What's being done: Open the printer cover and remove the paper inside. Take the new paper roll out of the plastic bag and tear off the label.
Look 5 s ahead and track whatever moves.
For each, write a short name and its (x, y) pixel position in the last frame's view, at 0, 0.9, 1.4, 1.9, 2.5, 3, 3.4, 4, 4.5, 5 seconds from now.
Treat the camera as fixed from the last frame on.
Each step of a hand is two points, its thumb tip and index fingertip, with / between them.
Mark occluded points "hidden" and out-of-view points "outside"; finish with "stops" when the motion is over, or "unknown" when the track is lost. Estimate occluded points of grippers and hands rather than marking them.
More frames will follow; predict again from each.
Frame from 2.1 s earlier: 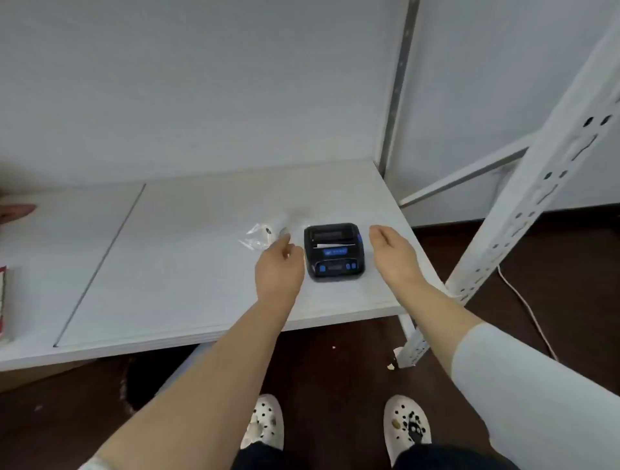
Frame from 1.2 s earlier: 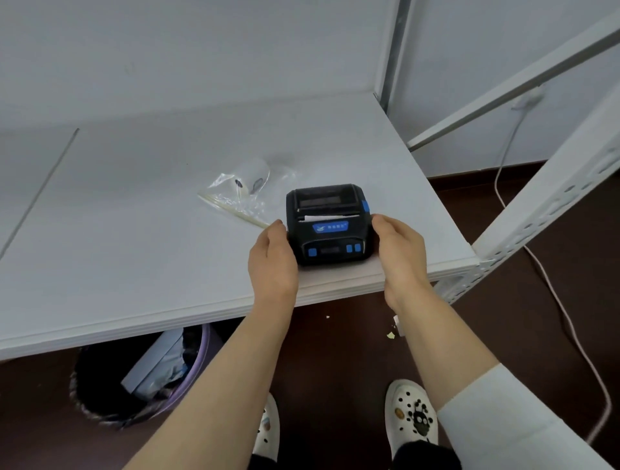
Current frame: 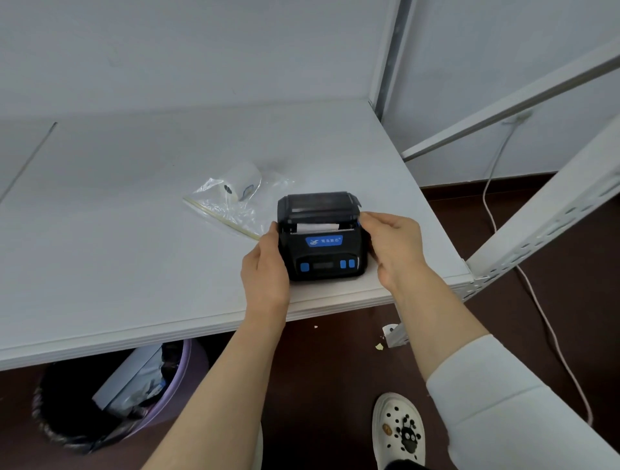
black portable printer: (324, 239) (321, 239) (319, 240) (319, 240) (319, 240) (319, 240) (320, 239) (286, 225) stops
folded white paper strip: (318, 228) (318, 228) (310, 209) (258, 175) (192, 245) (186, 234) (186, 234) (186, 234) (184, 232) (146, 225)
clear zip plastic bag: (232, 200) (232, 200) (232, 200) (232, 200) (232, 200) (232, 200) (232, 200) (232, 200) (223, 197) (220, 188)
white paper roll: (240, 182) (240, 182) (240, 182) (240, 182) (240, 182) (240, 182) (240, 182) (240, 182) (240, 182) (227, 180)
left hand: (272, 224)/(296, 243) (270, 217)/(280, 211) (269, 218)/(289, 224) (253, 201)/(234, 187) (154, 236)/(164, 240) (231, 228)/(221, 186) (314, 285)/(309, 238) (259, 246)/(258, 211) (205, 257)/(196, 222) (193, 234)/(194, 210)
right hand: (358, 216)/(355, 213) (347, 200)/(343, 192) (327, 195)/(324, 191) (278, 138)/(279, 136) (234, 235)/(196, 212) (356, 213)/(330, 184) (363, 233)/(365, 208) (309, 191)/(300, 163) (239, 220)/(239, 222) (233, 199)/(227, 207)

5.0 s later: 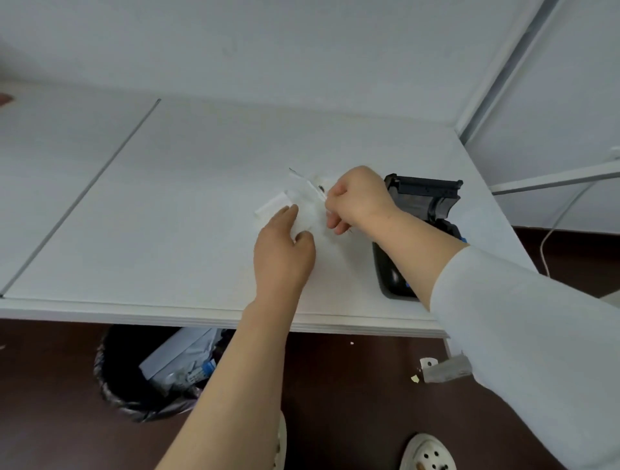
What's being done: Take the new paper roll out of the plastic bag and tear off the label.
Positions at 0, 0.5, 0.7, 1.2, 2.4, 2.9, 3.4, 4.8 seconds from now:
clear zip plastic bag: (315, 190) (319, 208) (319, 211) (321, 219) (321, 219) (322, 221) (321, 221) (340, 214)
white paper roll: (329, 184) (337, 198) (331, 202) (335, 206) (334, 207) (337, 206) (336, 205) (330, 238)
left hand: (300, 231)/(299, 207) (329, 220)/(344, 227) (327, 220)/(337, 225) (323, 232)/(326, 235) (329, 227)/(330, 237) (330, 241)/(327, 234) (325, 231)/(329, 235) (320, 220)/(327, 220)
right hand: (337, 203)/(328, 210) (333, 226)/(335, 228) (338, 235)/(334, 235) (334, 247)/(333, 245) (332, 243)/(335, 245) (337, 244)/(332, 243) (326, 243)/(331, 237) (345, 168)/(337, 171)

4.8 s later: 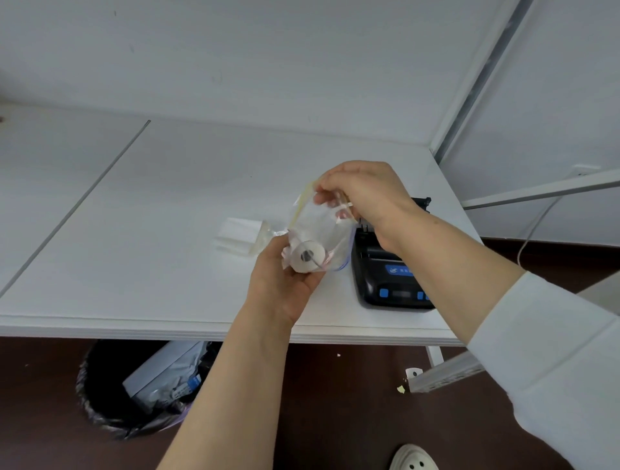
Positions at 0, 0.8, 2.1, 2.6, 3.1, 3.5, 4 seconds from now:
clear zip plastic bag: (320, 228) (299, 234) (281, 224) (277, 201) stops
white paper roll: (310, 251) (294, 236) (341, 214) (364, 228) (376, 249) (391, 252) (386, 256)
blue-bordered label sticker: hidden (296, 242) (353, 203) (378, 219) (384, 240) (395, 247) (391, 253)
left hand: (300, 234)/(307, 234) (272, 216)/(288, 218) (262, 223)/(268, 231) (300, 221)/(290, 205) (378, 239)/(389, 246) (398, 256)/(406, 251) (400, 274)/(398, 252)
right hand: (320, 187)/(313, 189) (331, 218)/(318, 230) (331, 223)/(355, 188) (354, 246)/(368, 211) (398, 262)/(399, 228) (410, 249)/(414, 241) (401, 253)/(411, 250)

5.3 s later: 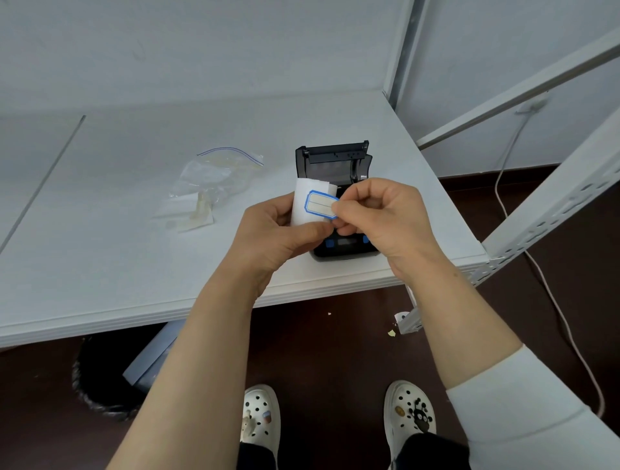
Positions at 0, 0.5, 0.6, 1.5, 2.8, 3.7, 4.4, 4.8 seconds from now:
white paper roll: (314, 204) (304, 203) (304, 210) (289, 215) (172, 216) (140, 226) (241, 216) (293, 231)
blue-bordered label sticker: (322, 204) (320, 200) (318, 202) (304, 206) (244, 197) hidden (193, 207) (193, 207)
left hand: (333, 231)/(332, 203) (332, 220)/(328, 201) (314, 194)/(323, 198) (297, 175)/(310, 200) (141, 177)/(173, 200) (104, 197)/(140, 212) (242, 169)/(263, 201) (310, 191)/(311, 215)
right hand: (335, 210)/(338, 206) (324, 202)/(331, 197) (322, 203)/(327, 198) (304, 211)/(314, 196) (249, 197)/(251, 187) (201, 209)/(191, 209) (237, 225)/(222, 168) (307, 194)/(298, 207)

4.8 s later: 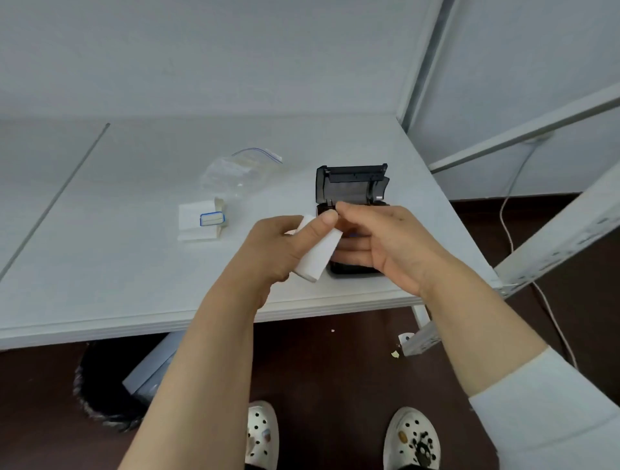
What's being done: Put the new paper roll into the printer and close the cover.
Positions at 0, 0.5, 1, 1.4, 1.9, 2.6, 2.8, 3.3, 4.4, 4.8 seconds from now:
white paper roll: (315, 247) (336, 227) (345, 225) (349, 224) (369, 215) (314, 194) (327, 196) (363, 203) (355, 219) (355, 220)
left hand: (336, 210)/(332, 232) (360, 253)/(365, 200) (367, 200)/(331, 207) (356, 208)/(357, 221) (358, 246)/(359, 192) (311, 197)/(316, 207) (323, 201)/(326, 210) (359, 214)/(356, 186) (347, 218)/(355, 200) (348, 219)/(353, 207)
right hand: (331, 212)/(321, 223) (350, 224)/(354, 222) (333, 245)/(342, 225) (350, 238)/(349, 218) (386, 208)/(387, 203) (390, 210)/(385, 204) (389, 216)/(382, 209) (380, 191)/(381, 197) (371, 215)/(363, 205) (366, 214)/(360, 215)

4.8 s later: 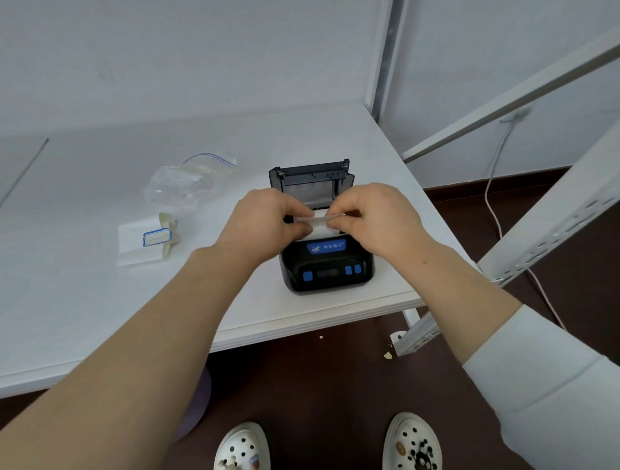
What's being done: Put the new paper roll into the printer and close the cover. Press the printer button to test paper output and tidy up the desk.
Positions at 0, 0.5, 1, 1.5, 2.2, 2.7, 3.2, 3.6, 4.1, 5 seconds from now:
white paper roll: (320, 224) (323, 221) (331, 232) (320, 234) stops
left hand: (309, 225)/(315, 210) (311, 225)/(318, 226) (314, 236)/(315, 240) (284, 202)/(284, 220) (287, 220)/(292, 229) (280, 237)/(290, 237) (308, 295)/(288, 245) (309, 278)/(299, 243) stops
right hand: (328, 217)/(322, 219) (360, 176)/(332, 145) (355, 197)/(324, 194) (332, 206)/(326, 207) (344, 206)/(345, 217) (374, 217)/(351, 226) (368, 241)/(347, 215) (373, 223)/(339, 238) stops

